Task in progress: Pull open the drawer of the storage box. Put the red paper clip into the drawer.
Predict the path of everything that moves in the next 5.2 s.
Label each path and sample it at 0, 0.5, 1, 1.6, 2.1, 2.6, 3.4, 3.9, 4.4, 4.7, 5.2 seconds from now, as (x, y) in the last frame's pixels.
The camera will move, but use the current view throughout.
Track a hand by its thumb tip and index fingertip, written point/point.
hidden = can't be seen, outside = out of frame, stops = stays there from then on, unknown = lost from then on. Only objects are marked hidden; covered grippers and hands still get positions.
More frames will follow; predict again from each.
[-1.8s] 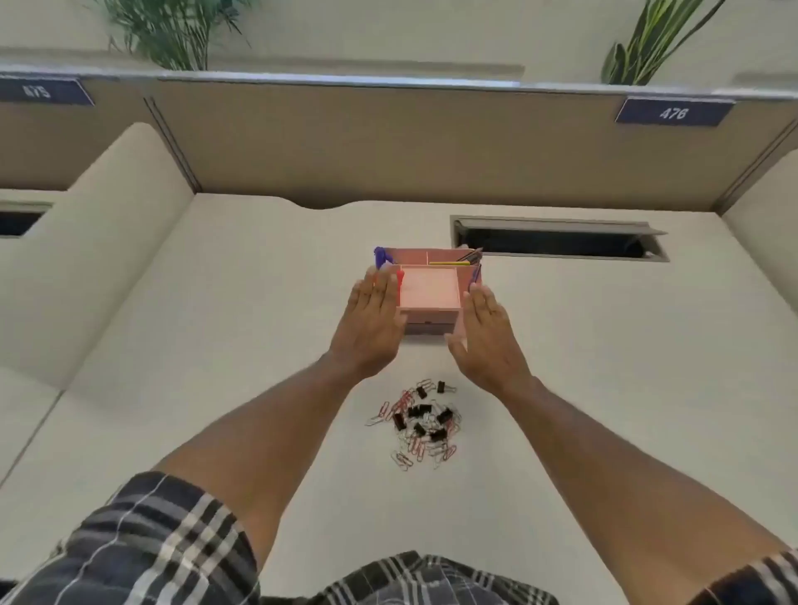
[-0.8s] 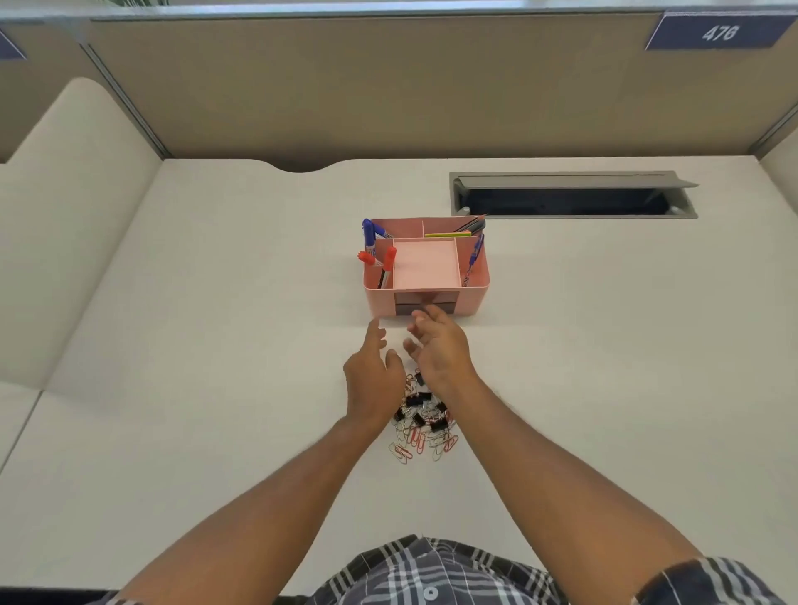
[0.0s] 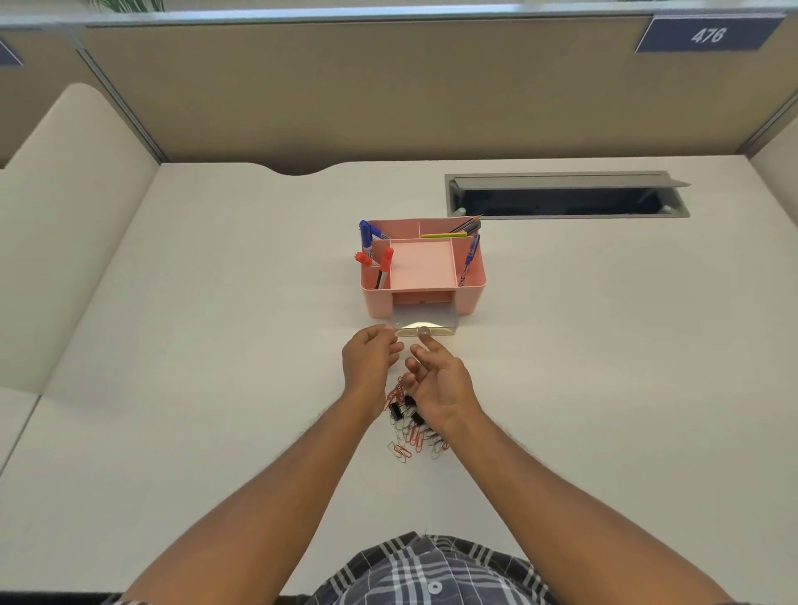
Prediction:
red paper clip: (421, 370) (421, 370) (421, 370) (417, 368) (418, 346) (420, 323) (420, 323) hidden hidden hidden hidden
left hand: (388, 333)/(392, 330) (389, 364)/(390, 355) (400, 376)/(406, 371) (384, 367)/(394, 356) (396, 324)/(400, 309) (378, 342)/(383, 333) (387, 385)/(394, 391) (393, 334)/(402, 333) (377, 321)/(391, 316) (353, 390)/(359, 382) (372, 395)/(371, 400)
right hand: (412, 352)/(414, 333) (472, 356)/(464, 348) (444, 376)/(435, 367) (424, 364)/(423, 363) (440, 324)/(435, 326) (421, 355)/(415, 358) (431, 374)/(419, 371) (438, 324)/(427, 323) (450, 309)/(434, 300) (416, 369)/(407, 366) (423, 383)/(409, 378)

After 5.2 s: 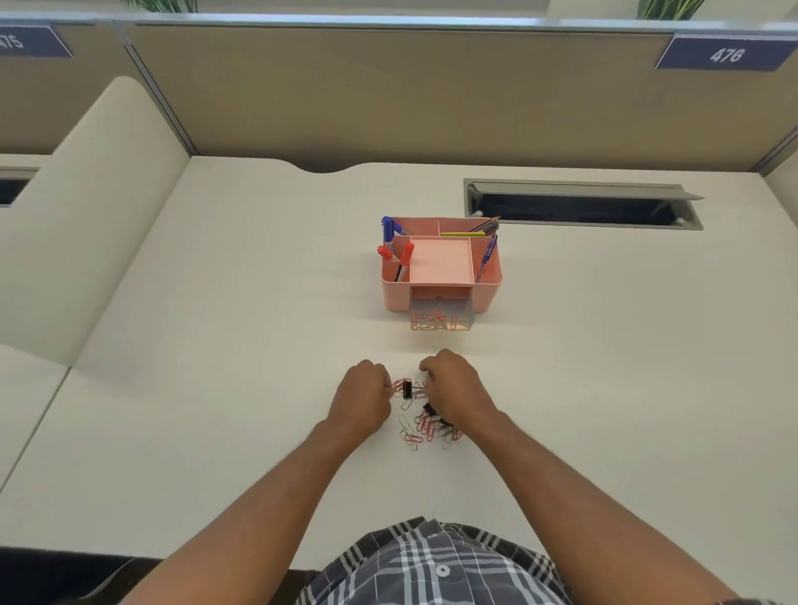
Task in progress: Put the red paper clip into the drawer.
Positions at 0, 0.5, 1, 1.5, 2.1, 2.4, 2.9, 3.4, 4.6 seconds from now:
red paper clip: (399, 385) (399, 385) (407, 379) (423, 367) hidden hidden hidden hidden hidden
red paper clip: hidden hidden hidden (431, 384) (431, 384) (431, 384) (433, 377) (443, 302) hidden
left hand: (386, 384)/(385, 389) (392, 380)/(394, 366) (389, 377)/(394, 380) (386, 374)/(394, 368) (417, 307)/(425, 303) (407, 380)/(404, 381) (400, 379)/(404, 384) (418, 307)/(428, 301) (383, 379)/(392, 372)
right hand: (436, 374)/(423, 370) (429, 379)/(415, 372) (415, 382)/(409, 373) (433, 365)/(430, 373) (458, 309)/(446, 309) (437, 369)/(440, 373) (445, 375)/(438, 379) (459, 303)/(446, 301) (429, 384)/(418, 379)

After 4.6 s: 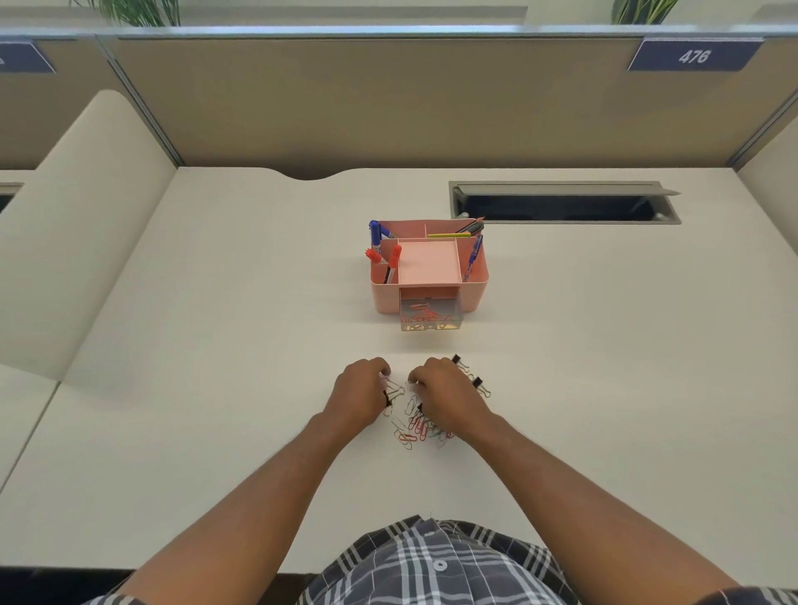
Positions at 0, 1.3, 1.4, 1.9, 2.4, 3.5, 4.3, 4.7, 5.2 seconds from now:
left hand: (376, 380)/(385, 373) (402, 320)/(406, 311) (399, 320)/(405, 314) (426, 368)/(425, 357) (402, 390)/(408, 392) (403, 386)/(406, 392) (436, 390)/(439, 383) (435, 346)/(437, 353) (400, 317)/(412, 314)
right hand: (421, 383)/(410, 379) (475, 325)/(463, 318) (470, 331)/(459, 321) (488, 372)/(486, 366) (471, 376)/(460, 367) (472, 384)/(468, 382) (481, 394)/(474, 394) (467, 342)/(462, 343) (455, 298)/(439, 291)

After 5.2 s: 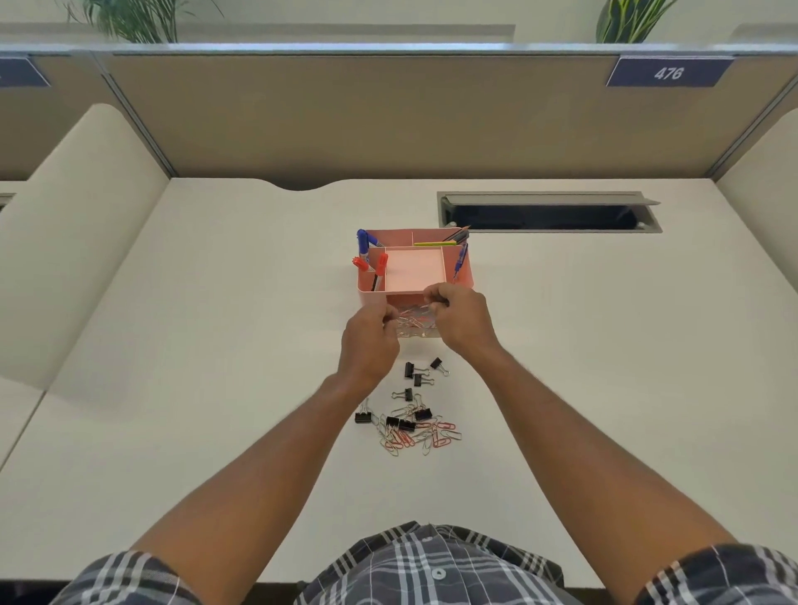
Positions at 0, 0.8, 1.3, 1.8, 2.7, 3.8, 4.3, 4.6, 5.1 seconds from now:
black binder clip: (363, 418) (363, 418) (363, 418) (363, 418) (363, 418) (363, 418) (363, 418) (360, 402) (357, 379)
left hand: (387, 324)/(398, 320) (376, 425)/(385, 406) (383, 403)/(389, 389) (368, 378)/(379, 372) (386, 391)/(391, 392) (391, 359)/(394, 366) (377, 330)/(385, 332) (374, 404)/(362, 391) (348, 389)/(363, 378)
right hand: (440, 304)/(425, 297) (422, 411)/(416, 401) (443, 394)/(436, 403) (435, 395)/(431, 403) (421, 398)/(420, 399) (432, 359)/(426, 363) (436, 331)/(423, 333) (411, 405)/(403, 393) (424, 392)/(419, 391)

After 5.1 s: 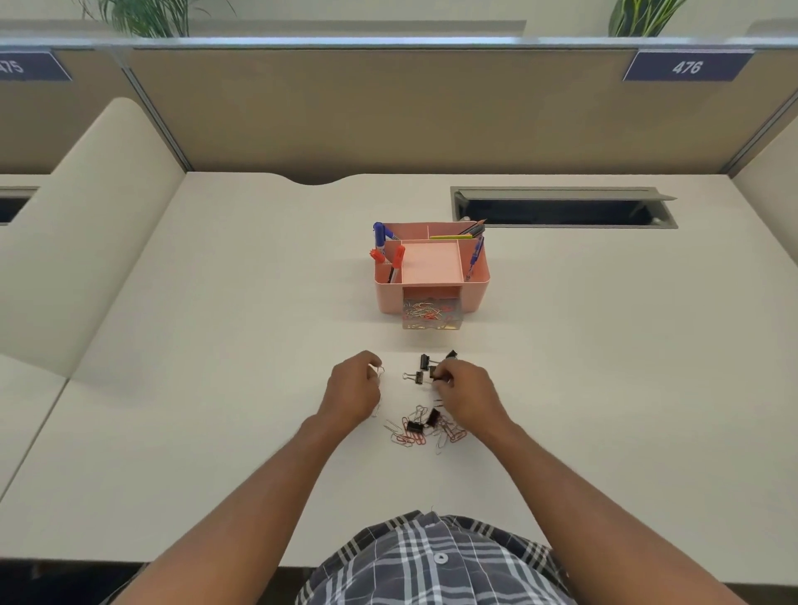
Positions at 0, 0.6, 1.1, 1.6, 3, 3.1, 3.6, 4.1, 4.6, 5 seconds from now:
black binder clip: (415, 427) (415, 427) (415, 427) (415, 427) (405, 382) stops
black binder clip: (434, 418) (434, 418) (434, 418) (434, 418) (461, 383) stops
left hand: (364, 380)/(379, 369) (372, 384)/(368, 379) (386, 403)/(391, 408) (408, 330)/(417, 328) (401, 387)/(406, 375) (393, 383)/(404, 371) (404, 431)/(408, 411) (409, 405)/(412, 404) (402, 356)/(411, 359) (408, 306)/(421, 308)
right hand: (440, 383)/(436, 382) (465, 393)/(454, 391) (450, 400)/(448, 404) (454, 321)/(450, 322) (465, 387)/(459, 375) (465, 387)/(458, 373) (431, 441)/(442, 418) (452, 403)/(447, 411) (455, 360)/(450, 365) (457, 299)/(442, 300)

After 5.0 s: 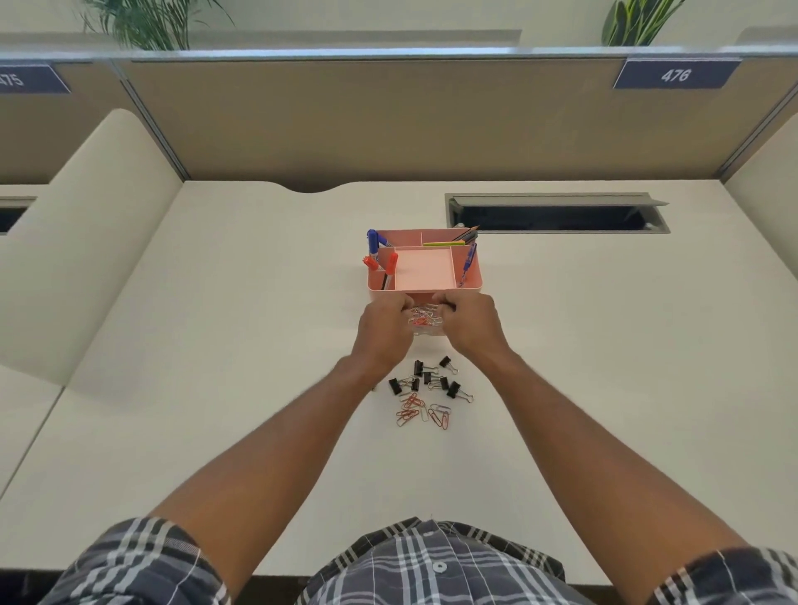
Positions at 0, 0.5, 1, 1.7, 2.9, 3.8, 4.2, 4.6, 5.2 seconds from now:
left hand: (400, 312)/(413, 314) (409, 414)/(406, 399) (404, 410)/(404, 414) (398, 337)/(402, 346) (403, 406)/(398, 406) (399, 361)/(402, 372) (401, 312)/(409, 319) (403, 397)/(391, 401) (394, 403)/(390, 413)
right hand: (448, 305)/(434, 306) (452, 419)/(455, 415) (441, 416)/(442, 411) (451, 326)/(439, 321) (431, 410)/(429, 414) (445, 341)/(436, 337) (442, 303)/(429, 299) (437, 407)/(447, 411) (448, 417)/(437, 418)

